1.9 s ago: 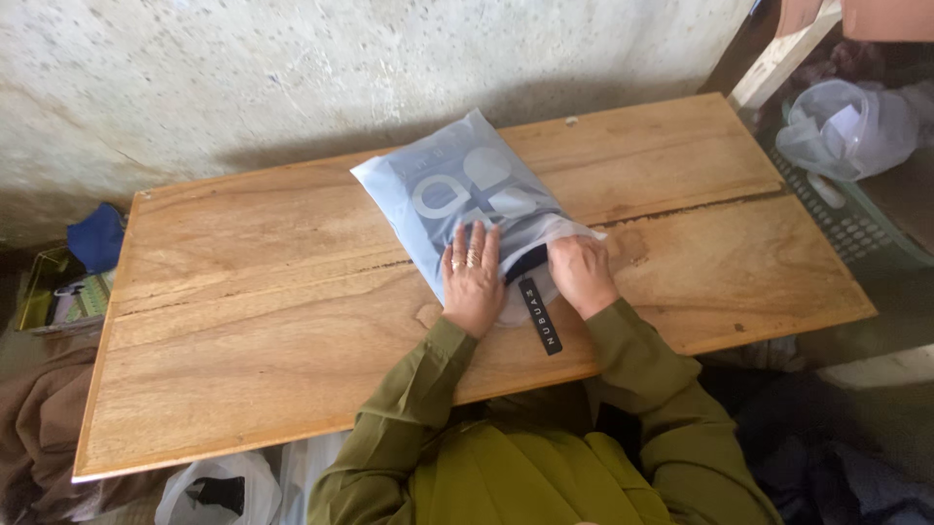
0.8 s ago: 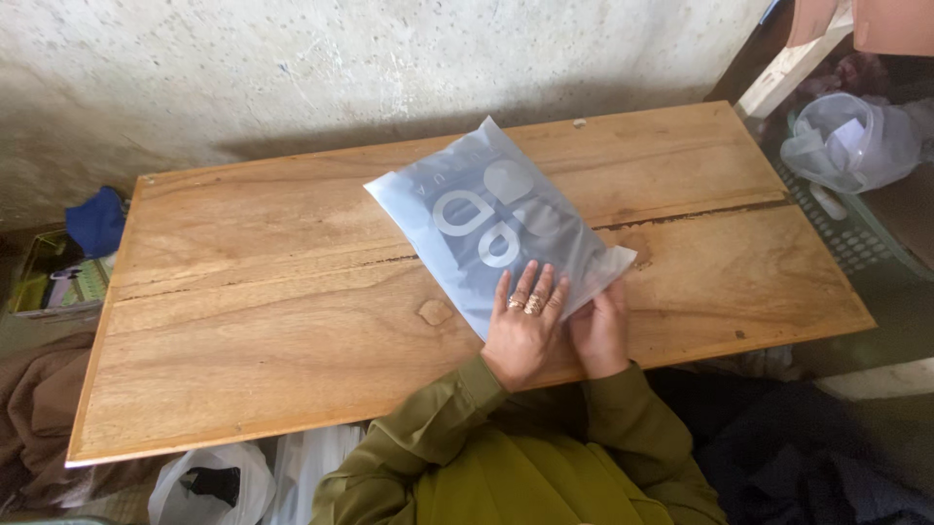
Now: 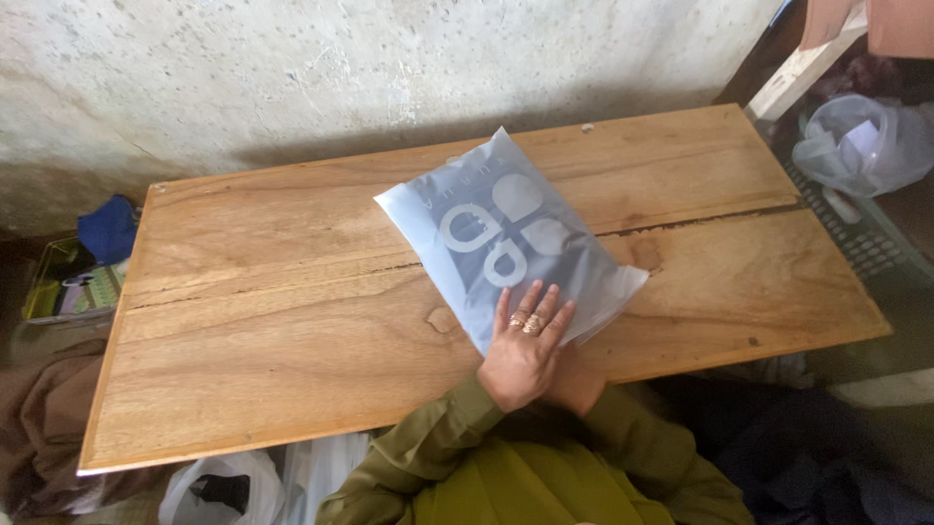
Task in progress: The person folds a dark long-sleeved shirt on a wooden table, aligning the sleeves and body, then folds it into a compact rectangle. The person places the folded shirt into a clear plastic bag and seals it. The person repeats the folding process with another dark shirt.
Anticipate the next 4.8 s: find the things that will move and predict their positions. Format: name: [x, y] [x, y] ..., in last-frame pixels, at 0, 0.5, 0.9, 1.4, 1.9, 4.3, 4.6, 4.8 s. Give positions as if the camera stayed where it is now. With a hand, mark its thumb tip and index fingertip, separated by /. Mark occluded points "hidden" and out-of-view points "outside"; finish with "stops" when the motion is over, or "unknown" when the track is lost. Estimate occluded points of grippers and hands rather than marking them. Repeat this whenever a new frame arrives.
frosted plastic bag with folded dark shirt: [506, 241] [502, 242] [490, 254] [485, 282] [476, 283] hidden outside hidden
left hand: [551, 343]/[566, 299] [552, 356]/[567, 316] [500, 380]/[505, 356] [510, 431]/[516, 441] [510, 416]/[513, 423] unknown
right hand: [538, 335]/[531, 306] [558, 301]/[556, 261] [610, 309]/[604, 315] [524, 419]/[516, 428] [528, 432]/[525, 440] [400, 438]/[379, 423] [542, 381]/[521, 351] [808, 343]/[820, 309]

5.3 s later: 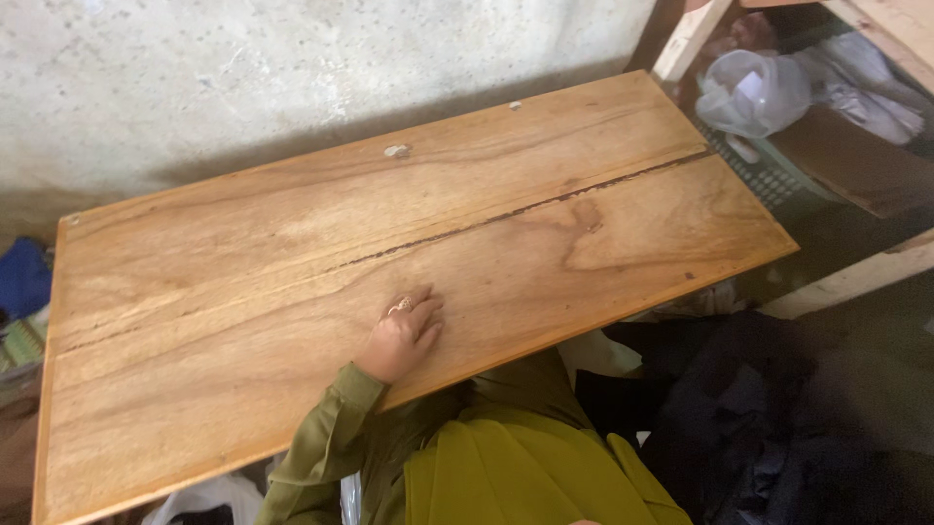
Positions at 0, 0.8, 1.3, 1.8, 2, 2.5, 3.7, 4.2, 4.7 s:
dark quilted long-sleeved shirt: hidden [417, 205] [469, 214] [439, 241] [440, 239] [457, 225] [675, 355] [424, 256] [461, 285]
left hand: [438, 326]/[439, 301] [392, 305]/[389, 286] [508, 353]/[535, 329] [330, 212]/[324, 197] [312, 224]/[306, 220] [460, 183]/[456, 151] [555, 385]/[577, 363] [121, 155]/[87, 135] [450, 327]/[437, 278]
right hand: [701, 234]/[702, 216] [488, 305]/[438, 271] [585, 261]/[565, 216] [586, 201]/[580, 199] [575, 201]/[573, 202] [591, 206]/[581, 180] [641, 204]/[644, 163] [542, 115]/[557, 71] [654, 226]/[658, 209]

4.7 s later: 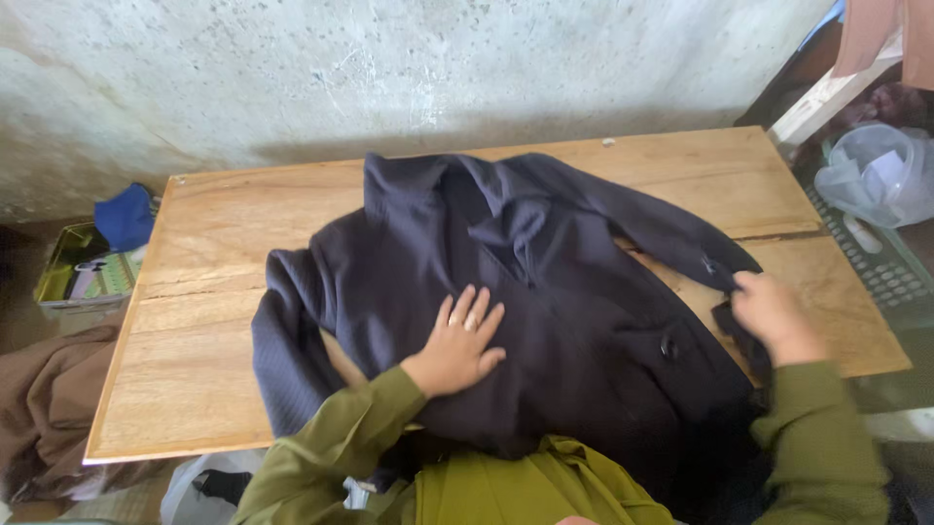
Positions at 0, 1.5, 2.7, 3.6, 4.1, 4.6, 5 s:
dark quilted long-sleeved shirt: [518, 314] [523, 289] [517, 306] [556, 240] [515, 224] [808, 134] [588, 268]
left hand: [502, 356]/[499, 305] [482, 209]/[471, 204] [376, 376]/[371, 388] [155, 163]/[164, 124] [221, 22]/[231, 19] [364, 17]/[364, 10] [402, 133]/[395, 125]
right hand: [737, 296]/[745, 279] [524, 204]/[516, 200] [857, 278]/[876, 274] [863, 66]/[874, 61] [651, 258]/[653, 246] [631, 348]/[618, 316] [632, 467]/[594, 436]

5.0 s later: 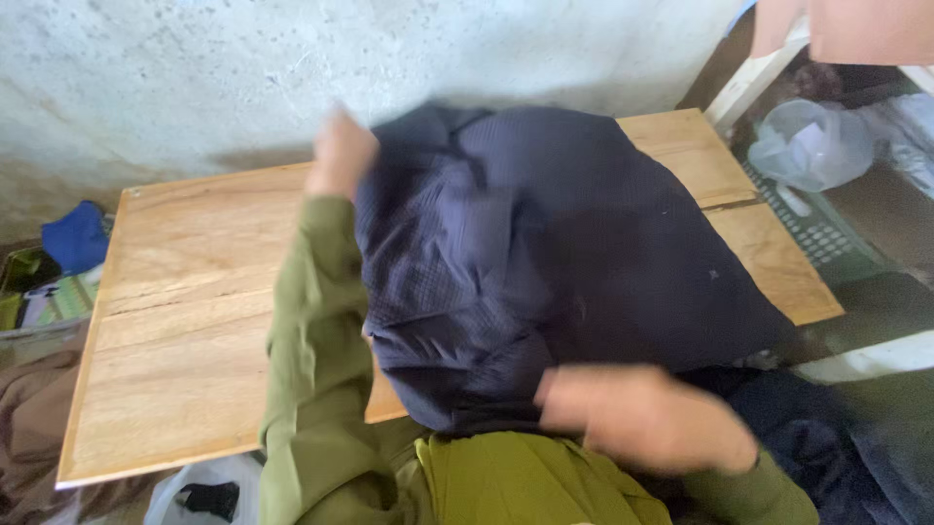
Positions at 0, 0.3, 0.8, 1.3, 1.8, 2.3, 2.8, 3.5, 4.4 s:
dark quilted long-sleeved shirt: [547, 255] [543, 268] [549, 264] [551, 267] [545, 267] [469, 281] [440, 281] [437, 291] [452, 283]
left hand: [359, 133]/[352, 125] [474, 257]/[448, 224] [480, 271]/[484, 238] [526, 302]/[508, 266] [367, 244]/[358, 231] [348, 364]/[345, 346] [149, 444]/[144, 435] [210, 327]/[186, 314] [253, 318]/[216, 303]
right hand: [594, 438]/[558, 413] [634, 237]/[648, 210] [553, 289]/[559, 283] [539, 291]/[554, 293] [637, 217]/[655, 194] [640, 224]/[660, 204] [636, 218]/[656, 197] [571, 319]/[574, 308] [711, 318]/[715, 318]

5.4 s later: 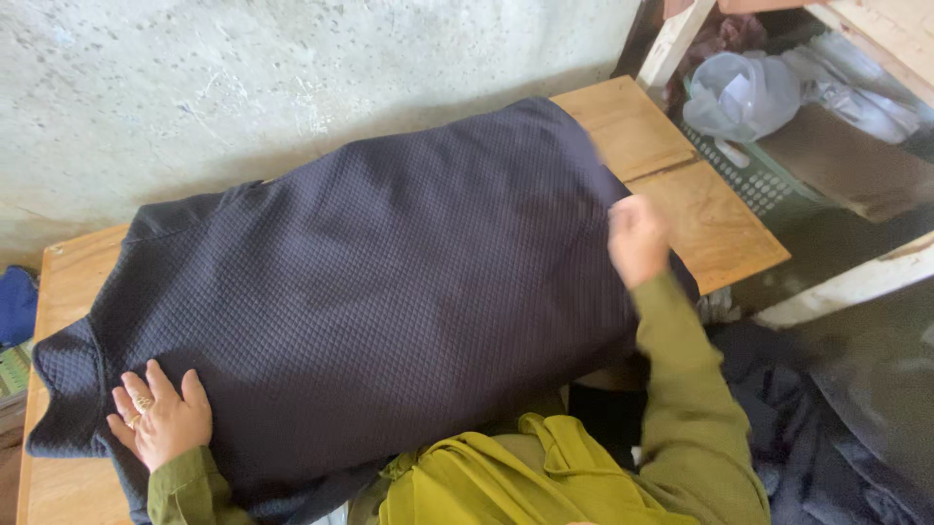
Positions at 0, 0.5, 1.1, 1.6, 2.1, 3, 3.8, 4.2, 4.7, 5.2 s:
dark quilted long-sleeved shirt: [387, 299] [364, 312] [371, 305] [384, 300] [390, 305] [401, 303] [408, 275] [392, 278] [396, 297] [395, 312]
left hand: [191, 376]/[145, 366] [186, 380]/[139, 372] [185, 379]/[133, 372] [306, 340]/[295, 324] [510, 260]/[483, 237] [462, 280]/[454, 247] [460, 282]/[445, 241] [459, 287]/[443, 247] [456, 299]/[431, 259] [463, 312]/[436, 272]
right hand: [606, 218]/[608, 220] [612, 177]/[619, 177] [570, 147]/[586, 120] [560, 232]/[572, 222] [490, 250]/[482, 245] [536, 246]/[535, 228] [594, 66]/[600, 51] [616, 132]/[616, 137] [639, 233]/[659, 227] [650, 211]/[655, 194]

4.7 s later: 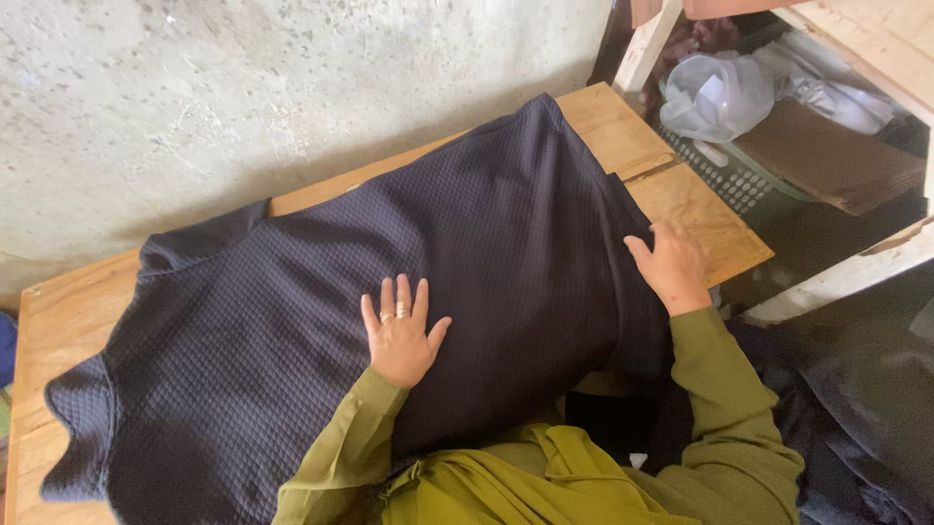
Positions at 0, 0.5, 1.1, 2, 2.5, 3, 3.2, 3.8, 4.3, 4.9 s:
dark quilted long-sleeved shirt: [387, 321] [387, 335] [406, 302] [410, 308] [415, 335] [417, 333] [398, 306] [379, 300] [391, 291] [395, 297]
left hand: [446, 319]/[419, 280] [454, 331]/[425, 293] [191, 334]/[146, 325] [105, 469]/[32, 491] outside outside outside/[149, 506] [164, 474]/[124, 485] [154, 466]/[135, 472] [166, 460]/[148, 449]
right hand: [626, 239]/[646, 231] [636, 215]/[640, 198] [564, 194]/[581, 166] [740, 230]/[753, 226] [700, 321]/[712, 323] [712, 336]/[738, 317] [724, 250]/[738, 232] [495, 276]/[487, 271] [476, 301]/[470, 307] [438, 454]/[415, 423]

